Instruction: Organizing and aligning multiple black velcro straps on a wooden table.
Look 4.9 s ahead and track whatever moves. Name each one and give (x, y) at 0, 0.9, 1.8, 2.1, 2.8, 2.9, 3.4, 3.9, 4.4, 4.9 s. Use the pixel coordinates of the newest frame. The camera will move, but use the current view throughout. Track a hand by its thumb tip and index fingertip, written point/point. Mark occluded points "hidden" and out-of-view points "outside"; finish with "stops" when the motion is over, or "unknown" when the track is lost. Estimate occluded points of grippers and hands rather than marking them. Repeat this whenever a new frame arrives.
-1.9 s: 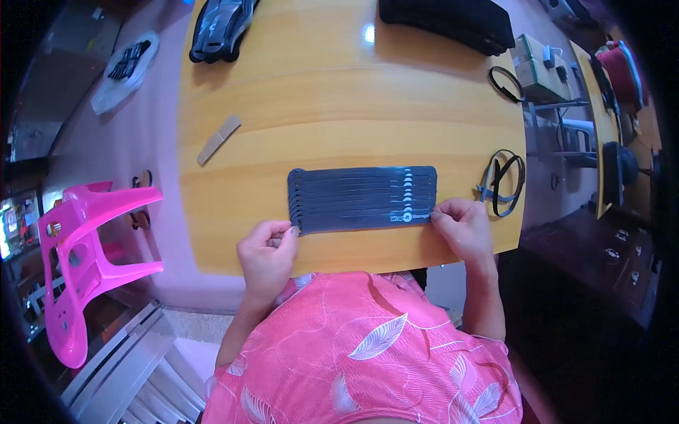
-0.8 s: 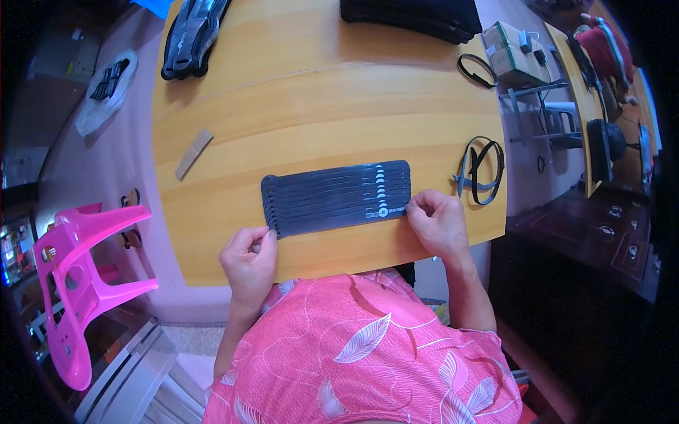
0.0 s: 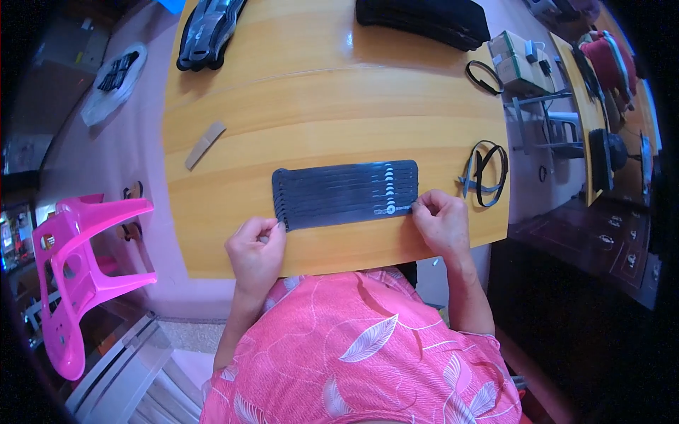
small brown cardboard strip: (205, 145) (205, 145) (205, 145) (205, 145) (205, 145) (209, 162) (254, 205) (268, 198) stops
left hand: (278, 228)/(276, 229) (282, 226)/(267, 228) (345, 211)/(324, 157) (346, 205)/(334, 164) (207, 171)/(199, 151) (210, 187)/(203, 167) (248, 223)/(244, 200) (268, 218)/(262, 186) stops
right hand: (418, 205)/(418, 207) (423, 201)/(432, 190) (338, 194)/(351, 149) (365, 197)/(380, 151) (280, 225)/(276, 180) (270, 229)/(271, 179) (311, 203)/(300, 185) (303, 223)/(293, 194) unknown

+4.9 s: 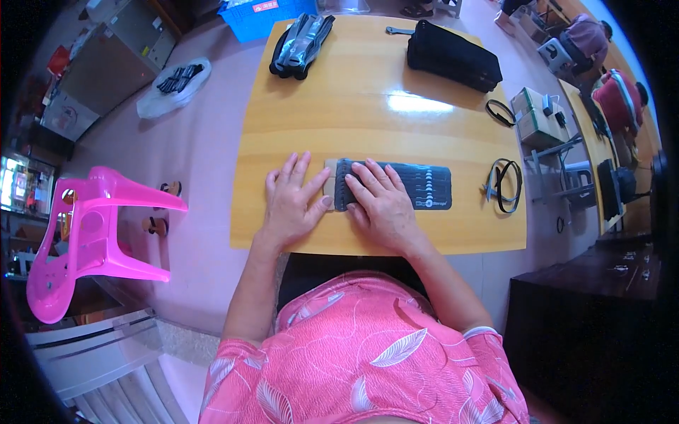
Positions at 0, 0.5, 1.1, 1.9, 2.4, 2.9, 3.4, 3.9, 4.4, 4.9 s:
row of black velcro straps: (396, 185) (396, 185) (396, 185) (396, 185) (396, 185) (396, 185) (392, 187) (393, 187) (381, 187) (361, 205)
small brown cardboard strip: (329, 184) (328, 183) (383, 123) (314, 119) stops
left hand: (328, 201)/(326, 173) (326, 199)/(325, 172) (380, 133)/(379, 111) (320, 128)/(314, 106) (395, 165)/(391, 130) (370, 169)/(369, 144) (321, 162)/(327, 153) (336, 165)/(332, 164) (372, 245)/(371, 239) (263, 189)/(297, 178)
right hand: (356, 208)/(353, 179) (354, 206)/(353, 177) (413, 199)/(419, 176) (435, 185)/(452, 178) (375, 180)/(384, 150) (406, 195)/(416, 160) (442, 179)/(440, 165) (441, 190)/(440, 177) (407, 179)/(408, 169) (433, 187)/(431, 178)

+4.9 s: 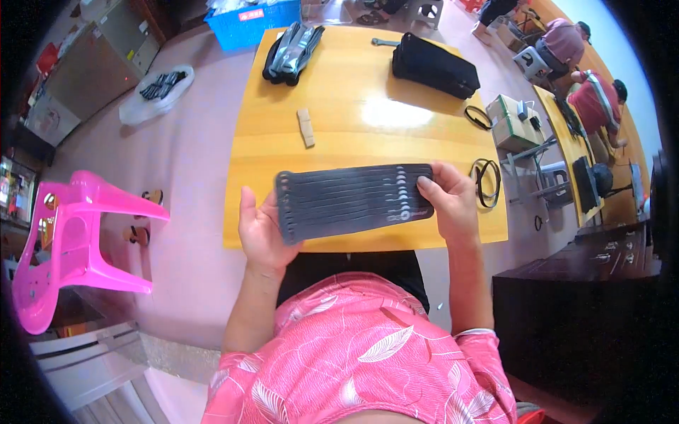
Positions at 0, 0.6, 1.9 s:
row of black velcro straps: (355, 200) (368, 203) (379, 181)
left hand: (260, 188)/(293, 178) (295, 184)/(305, 183) (306, 166)/(320, 169)
right hand: (421, 182)/(418, 174) (423, 189)/(411, 188) (430, 188)/(421, 178)

